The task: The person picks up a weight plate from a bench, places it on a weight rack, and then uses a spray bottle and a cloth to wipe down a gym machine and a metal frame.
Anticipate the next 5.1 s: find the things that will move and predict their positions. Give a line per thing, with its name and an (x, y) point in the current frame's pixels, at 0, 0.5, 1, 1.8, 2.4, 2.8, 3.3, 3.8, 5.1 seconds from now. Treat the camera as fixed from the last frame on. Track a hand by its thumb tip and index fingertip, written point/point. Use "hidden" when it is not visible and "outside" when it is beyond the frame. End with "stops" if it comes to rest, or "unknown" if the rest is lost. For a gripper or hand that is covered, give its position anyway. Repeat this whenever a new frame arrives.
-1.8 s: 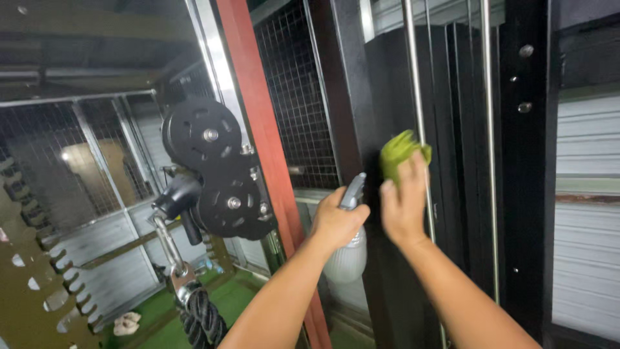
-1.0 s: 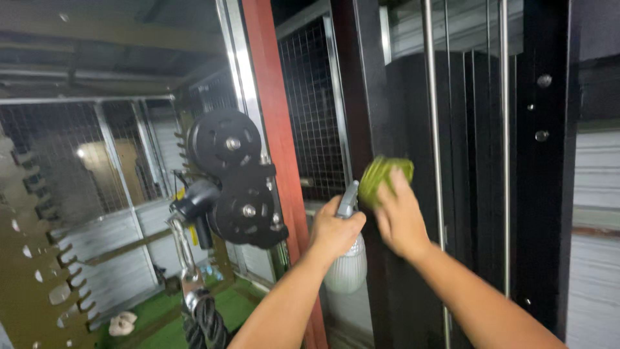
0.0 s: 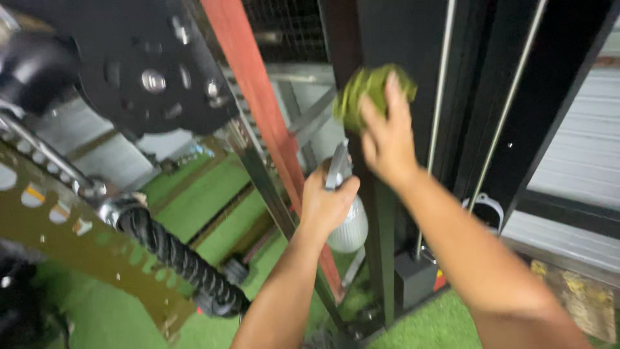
gray ribbed spray bottle: (346, 211) (352, 225) (343, 223) (353, 241) (345, 253) (362, 298) (366, 307) (375, 325) (400, 319)
olive green cloth: (372, 95) (390, 172) (386, 176) (380, 181) (387, 206) (390, 267) (392, 274) (393, 311) (409, 269)
left hand: (353, 177)/(346, 160) (361, 192)/(357, 179) (348, 194)/(342, 177) (357, 215)/(350, 203) (365, 253)/(359, 238) (368, 290)/(368, 273) (373, 305)/(371, 297) (379, 324)/(381, 314) (403, 311)/(401, 297)
right hand: (370, 131)/(365, 100) (378, 191)/(384, 166) (378, 165)/(363, 145) (376, 210)/(368, 194) (367, 226)/(386, 208) (382, 270)/(393, 263) (387, 280)/(393, 272) (388, 312)/(390, 307) (403, 282)/(401, 270)

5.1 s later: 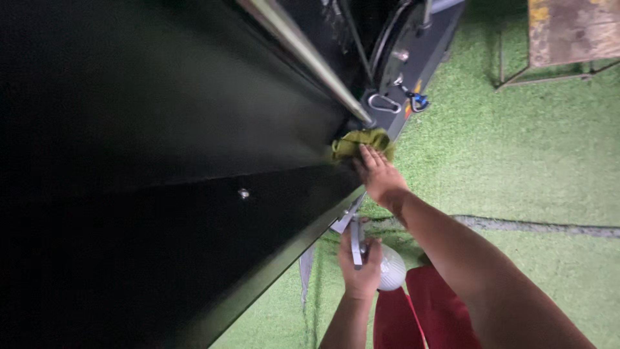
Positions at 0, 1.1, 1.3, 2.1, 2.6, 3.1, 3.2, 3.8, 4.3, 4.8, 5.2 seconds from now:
gray ribbed spray bottle: (378, 260) (384, 276) (379, 293) outside outside hidden hidden hidden hidden hidden hidden
olive green cloth: (360, 146) (336, 163) (316, 177) (278, 235) outside hidden hidden hidden hidden hidden hidden
left hand: (377, 244)/(366, 222) (383, 255)/(367, 229) (377, 271)/(357, 248) outside unknown
right hand: (361, 170)/(350, 154) (352, 180)/(344, 172) (336, 191)/(327, 177) (297, 249)/(279, 203) outside unknown

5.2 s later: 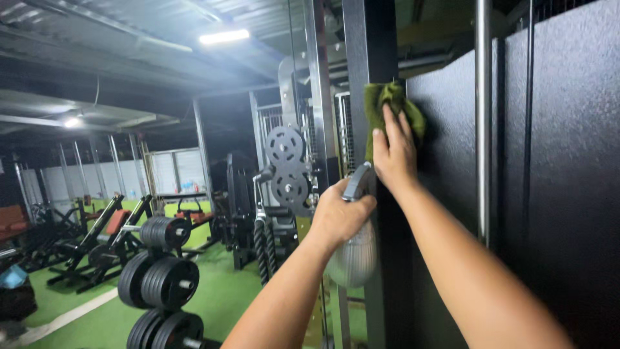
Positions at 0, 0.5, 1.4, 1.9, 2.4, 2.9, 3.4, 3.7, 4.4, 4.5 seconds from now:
gray ribbed spray bottle: (353, 240) (360, 249) (371, 247) (378, 285) outside outside outside outside outside outside
olive green cloth: (389, 112) (407, 177) (427, 130) (434, 167) (441, 312) (435, 298) outside outside outside outside
left hand: (370, 201)/(365, 187) (378, 208)/(373, 194) (388, 205)/(389, 201) (397, 250)/(399, 238) (395, 326)/(398, 307) outside/(393, 345) outside outside outside outside
right hand: (378, 132)/(387, 107) (400, 201)/(405, 181) (418, 150)/(427, 130) (418, 180)/(432, 159) (429, 332)/(433, 312) (419, 318)/(432, 301) outside outside outside outside

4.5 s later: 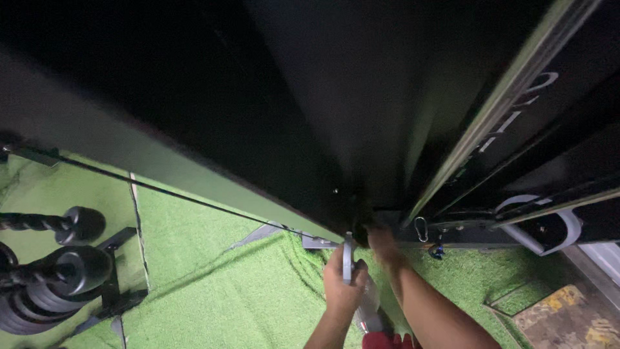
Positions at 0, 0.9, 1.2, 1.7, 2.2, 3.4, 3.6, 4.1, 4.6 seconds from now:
gray ribbed spray bottle: (360, 284) (368, 270) (367, 272) (366, 291) (366, 277) (353, 291) (349, 288) (330, 295) (305, 290)
olive green cloth: (359, 213) (359, 200) (359, 195) (367, 199) (369, 216) (333, 65) outside (365, 115) hidden
left hand: (363, 265)/(352, 243) (370, 255)/(360, 242) (370, 257)/(360, 246) (369, 265)/(354, 246) (373, 259)/(364, 246) (355, 254)/(349, 235) (349, 250)/(341, 220) (332, 255)/(322, 213) (308, 230)/(276, 131)
right hand: (364, 225)/(361, 215) (361, 218)/(361, 214) (361, 194)/(356, 194) (371, 208)/(375, 188) (370, 208)/(372, 201) (357, 21)/(361, 23) outside (344, 168)/(325, 134) unknown

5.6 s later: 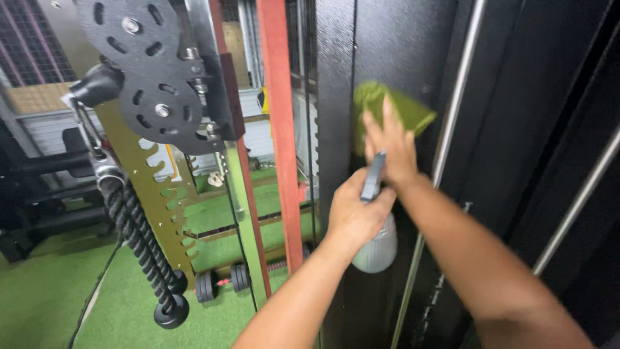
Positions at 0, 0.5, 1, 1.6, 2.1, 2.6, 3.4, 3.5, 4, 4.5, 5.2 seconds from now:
gray ribbed spray bottle: (375, 228) (379, 166) (396, 106) (405, 78) (378, 114) (368, 130) (368, 142) (368, 159) (350, 275) (383, 240) (412, 135)
olive green cloth: (391, 112) (401, 83) outside (434, 88) outside outside (411, 46) (405, 96) (383, 254) (429, 181) (444, 165)
left hand: (392, 187)/(386, 181) (403, 98)/(388, 102) (432, 20)/(407, 29) outside/(403, 11) (422, 26)/(385, 40) (412, 54)/(385, 67) (412, 72)/(388, 77) (412, 95)/(398, 100) (383, 239)/(374, 235) (415, 200)/(409, 189) (453, 61)/(433, 67)
right hand: (369, 141)/(367, 112) (375, 109)/(390, 72) outside (379, 110)/(422, 65) outside outside (375, 66)/(384, 34) (380, 104)/(407, 98) (372, 231)/(389, 231) (417, 197)/(426, 175) (442, 16)/outside

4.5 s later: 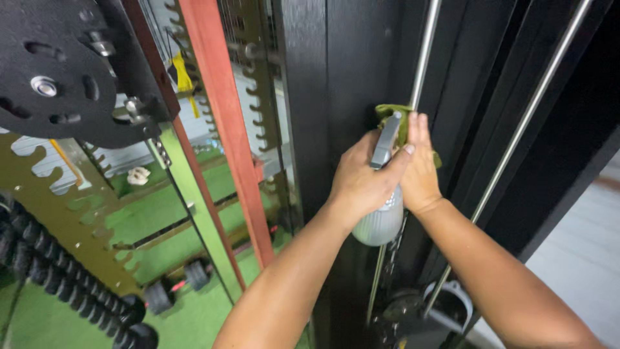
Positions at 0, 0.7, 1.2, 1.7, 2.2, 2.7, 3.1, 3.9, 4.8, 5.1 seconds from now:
gray ribbed spray bottle: (380, 198) (409, 76) (388, 199) (378, 281) (402, 255) (456, 210) (468, 193) (508, 62) (490, 21) (488, 36)
olive green cloth: (402, 131) (415, 112) (424, 98) (390, 262) (440, 224) (408, 81) (401, 79) outside hidden hidden
left hand: (410, 149)/(396, 140) outside (409, 160)/(395, 151) (392, 252)/(379, 237) (421, 222)/(409, 212) (468, 168)/(450, 163) (483, 143)/(456, 139) outside outside outside
right hand: (392, 149)/(398, 125) outside (403, 139)/(432, 102) (391, 266)/(389, 258) (446, 244)/(450, 218) (399, 112)/(403, 81) (395, 101)/(394, 72) outside unknown

